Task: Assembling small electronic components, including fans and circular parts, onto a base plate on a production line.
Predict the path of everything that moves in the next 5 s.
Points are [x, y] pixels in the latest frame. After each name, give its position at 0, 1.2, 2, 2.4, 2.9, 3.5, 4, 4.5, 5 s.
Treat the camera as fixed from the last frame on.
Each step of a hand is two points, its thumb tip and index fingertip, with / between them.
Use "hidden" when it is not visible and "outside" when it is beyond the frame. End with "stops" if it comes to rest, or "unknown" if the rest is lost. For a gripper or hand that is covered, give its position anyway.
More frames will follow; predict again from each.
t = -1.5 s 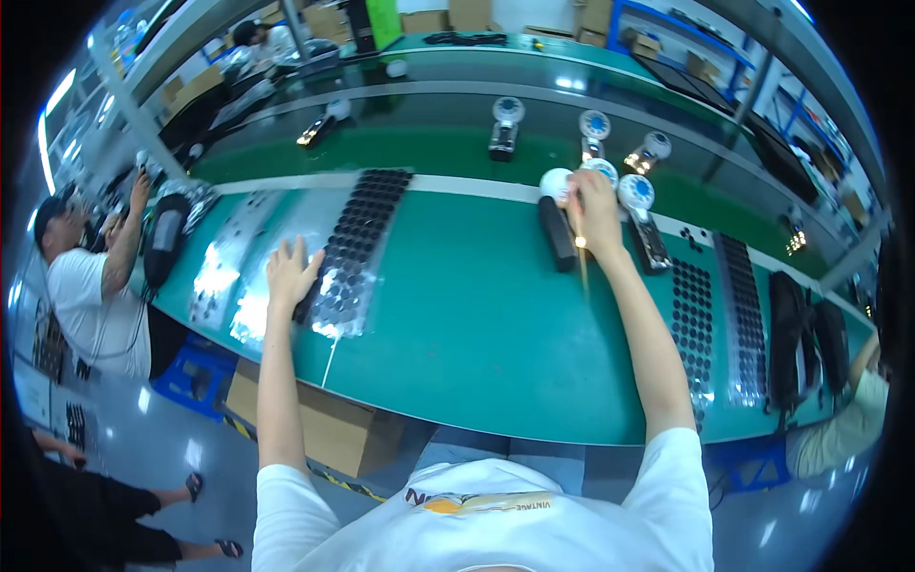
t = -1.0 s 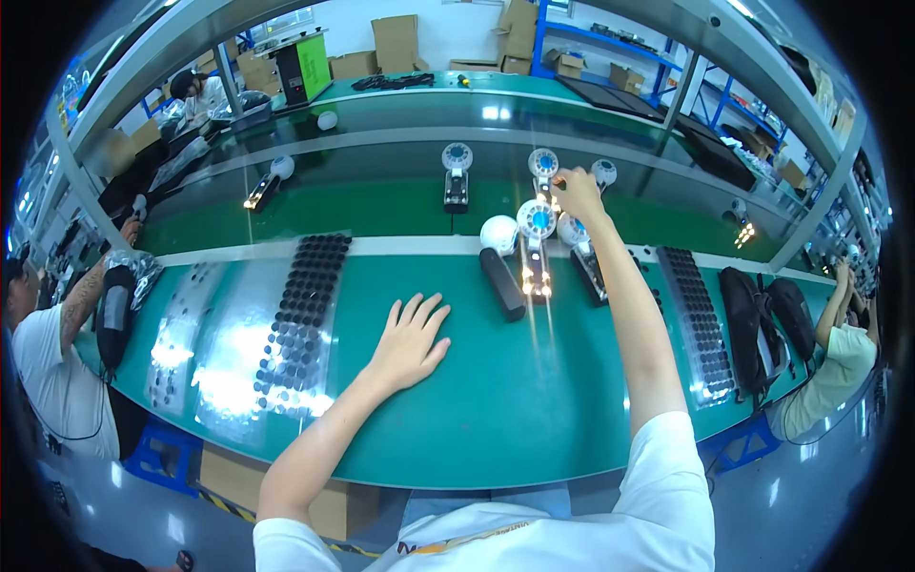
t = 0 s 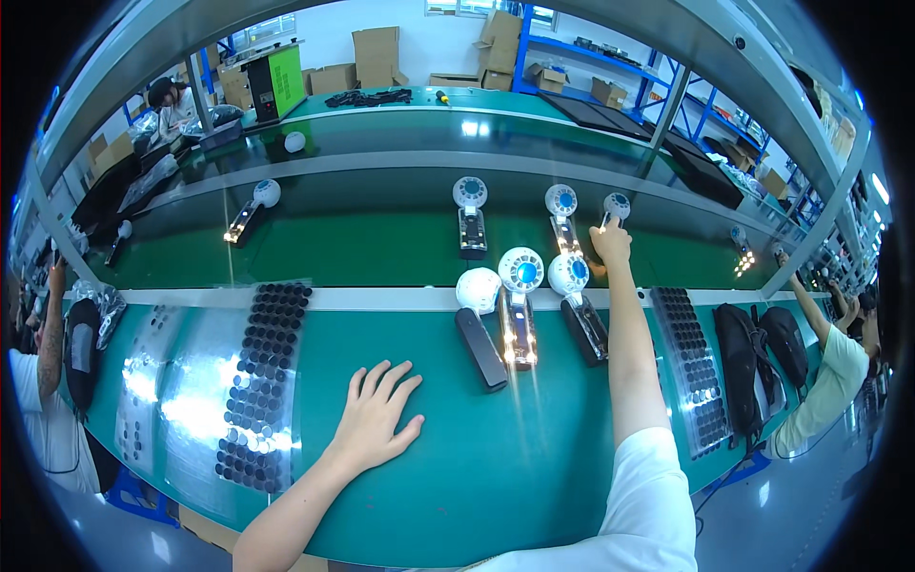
white-headed handheld fan, unlit: [470, 216] [458, 169] [433, 415] [440, 419] [454, 417] stops
white-headed handheld fan, lit handle: [563, 217] [498, 193] [552, 408] stops
left hand: [419, 418]/[416, 379] [420, 412]/[413, 369] [452, 423]/[457, 393] [458, 439]/[458, 400] stops
right hand: [594, 228]/[608, 221] [460, 230]/[488, 236] [610, 470]/[611, 455] [620, 524]/[625, 515] [618, 537]/[624, 538] [604, 543]/[609, 538] [649, 508]/[646, 501] [647, 385]/[652, 358] [642, 471]/[638, 461]

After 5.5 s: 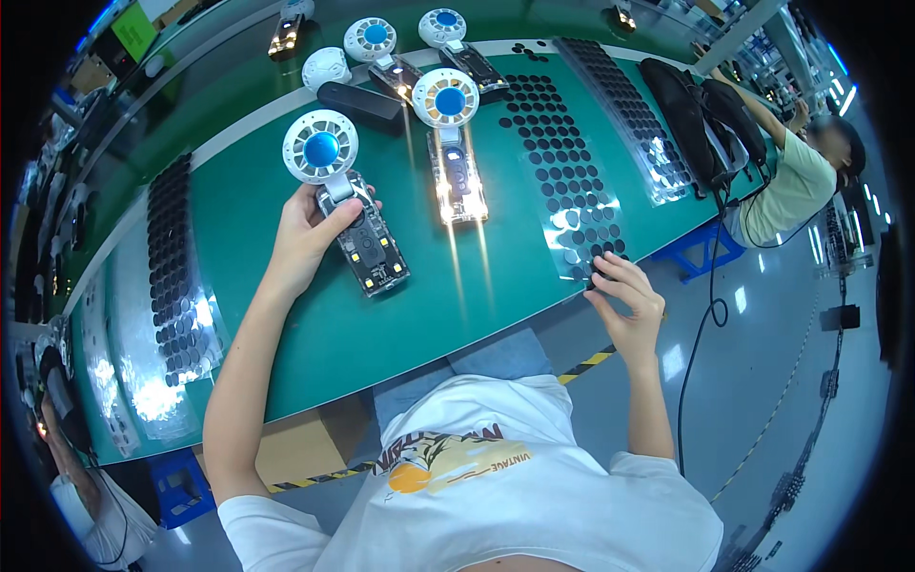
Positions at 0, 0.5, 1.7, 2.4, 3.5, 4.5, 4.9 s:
white-headed handheld fan, unlit: [343, 200] [361, 189] [381, 190] [289, 113] [343, 21] stops
white-headed handheld fan, lit handle: [289, 26] [289, 26] [289, 26] [289, 26] outside [341, 197] [345, 191]
left hand: [355, 202]/[349, 176] [357, 197]/[353, 175] [344, 193]/[360, 176] [293, 174]/[291, 142] [363, 189]/[369, 160] [351, 214]/[352, 186] [356, 209]/[357, 183]
right hand: [592, 295]/[590, 283] [577, 254]/[578, 242] [379, 215]/[368, 216] [313, 137]/[292, 90] outside [609, 287]/[608, 274] [609, 282]/[614, 278]

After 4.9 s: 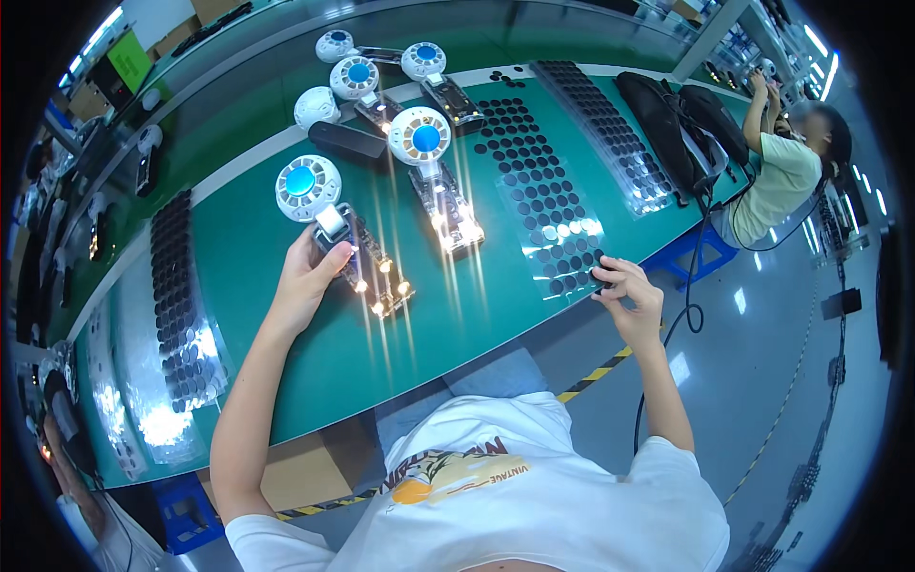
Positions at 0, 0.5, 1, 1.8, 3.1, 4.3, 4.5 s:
white-headed handheld fan, lit handle: [337, 230] [320, 252] [317, 247] [294, 236] [386, 10] stops
white-headed handheld fan, black handle: [336, 126] [336, 126] [336, 126] [336, 126] [261, 223] [317, 220] [323, 220]
small black round sticker: hidden hidden hidden hidden hidden [551, 235] [378, 235]
left hand: [349, 245]/[350, 220] [343, 235]/[361, 227] [342, 229]/[366, 226] [330, 221]/[352, 208] [284, 212]/[298, 198] [323, 255]/[313, 190] [330, 252]/[317, 188]
right hand: [596, 300]/[600, 296] [532, 246]/[527, 242] [374, 249]/[365, 250] [368, 258]/[338, 236] [352, 309]/[297, 270] [563, 247]/[561, 243] [396, 231]/[388, 226]

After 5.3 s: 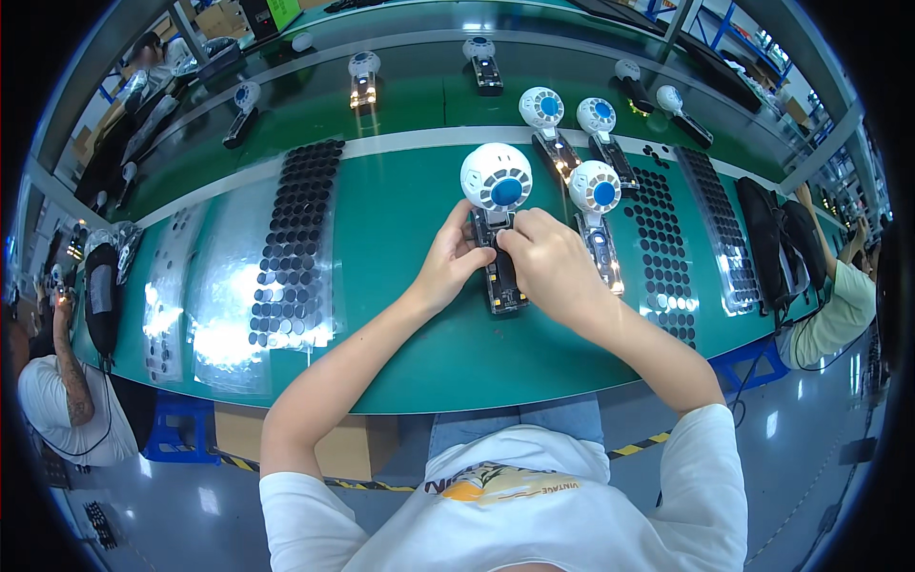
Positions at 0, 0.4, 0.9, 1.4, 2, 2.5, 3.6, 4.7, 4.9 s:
white-headed handheld fan, black handle: [497, 226] [465, 192] hidden hidden [630, 90] stops
white-headed handheld fan, dark handle: [483, 64] [483, 64] [483, 64] [460, 32] [481, 217] [507, 234] [499, 229] [497, 225] [466, 199]
left hand: [488, 256]/[490, 198] [478, 232]/[461, 179] [509, 252]/[511, 208] [516, 252]/[526, 219] [490, 238]/[478, 205] [504, 255]/[489, 214] [521, 282]/[503, 211] [510, 272]/[500, 208] [480, 236]/[480, 190]
right hand: [513, 244]/[503, 237] [504, 238]/[488, 201] [546, 50]/[549, 38] [540, 53]/[531, 49] [601, 303]/[589, 286] [649, 375]/[653, 354] [536, 246]/[534, 243] [517, 250]/[512, 240] [501, 243]/[495, 217]

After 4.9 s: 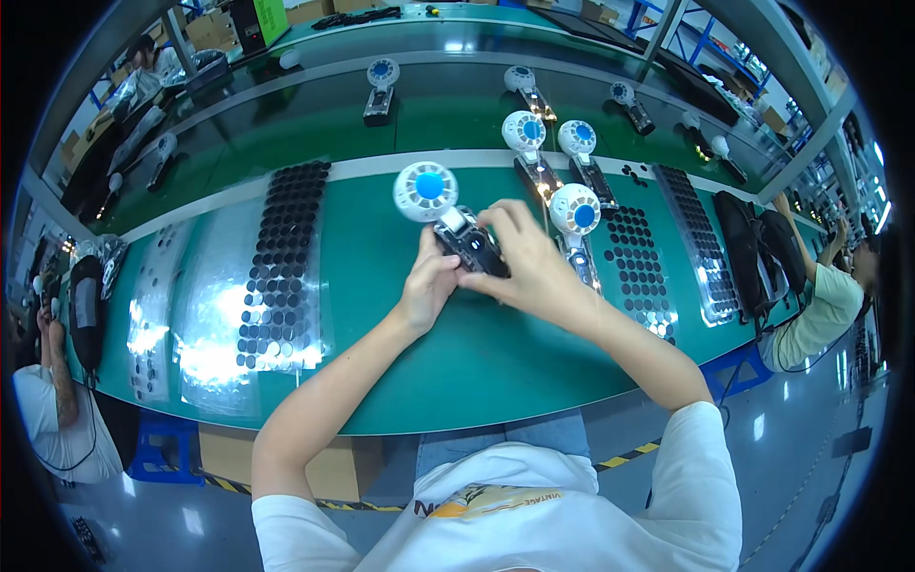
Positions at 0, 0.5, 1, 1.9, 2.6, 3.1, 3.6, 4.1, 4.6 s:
white-headed handheld fan, dark handle: [450, 222] [589, 132] stops
white-headed handheld fan, lit handle: [528, 92] [553, 87] [566, 85] [496, 255] [504, 263] [494, 265] [480, 255] [483, 249] [483, 248]
small black round sticker: hidden hidden hidden hidden [640, 400] [524, 284] [503, 284] [510, 279] [505, 285]
left hand: [465, 259]/[464, 213] [492, 284]/[491, 228] [492, 280]/[505, 245] [484, 271]/[477, 239] [486, 298]/[483, 250] [502, 311]/[500, 252] [508, 316]/[507, 259] stops
right hand: [485, 265]/[479, 240] [520, 77]/[531, 76] [573, 91]/[572, 95] [665, 356]/[661, 343] [643, 406]/[646, 407] [543, 280]/[537, 276] [521, 281]/[513, 281] stops

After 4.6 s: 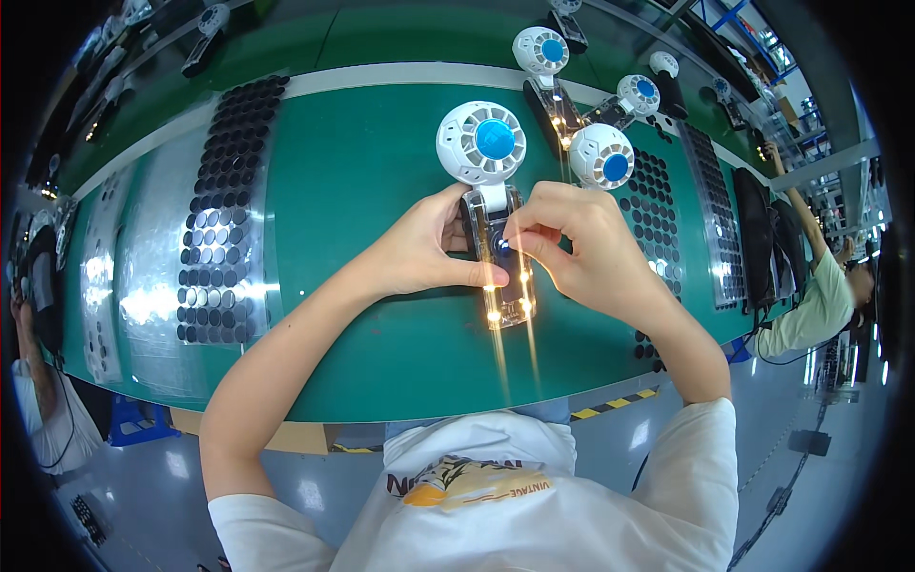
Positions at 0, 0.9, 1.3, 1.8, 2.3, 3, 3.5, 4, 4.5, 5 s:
white-headed handheld fan, lit handle: [492, 207] [459, 165] [669, 58] stops
white-headed handheld fan, unlit: [568, 20] [568, 20] [568, 20] [626, 33] outside [498, 200] [499, 203] [500, 206] [503, 206] [501, 214]
left hand: [506, 284]/[506, 204] [472, 207]/[469, 151] [475, 228]/[494, 192] [481, 232]/[503, 212] [488, 225]/[506, 189] [474, 248]/[470, 165] unknown
right hand: [526, 242]/[521, 239] [490, 224]/[488, 161] outside [614, 66]/[612, 61] [616, 109]/[599, 86] [655, 347]/[659, 331] [646, 370]/[651, 359] [662, 386]/[673, 379] [687, 332]/[690, 331] [518, 228]/[511, 226]

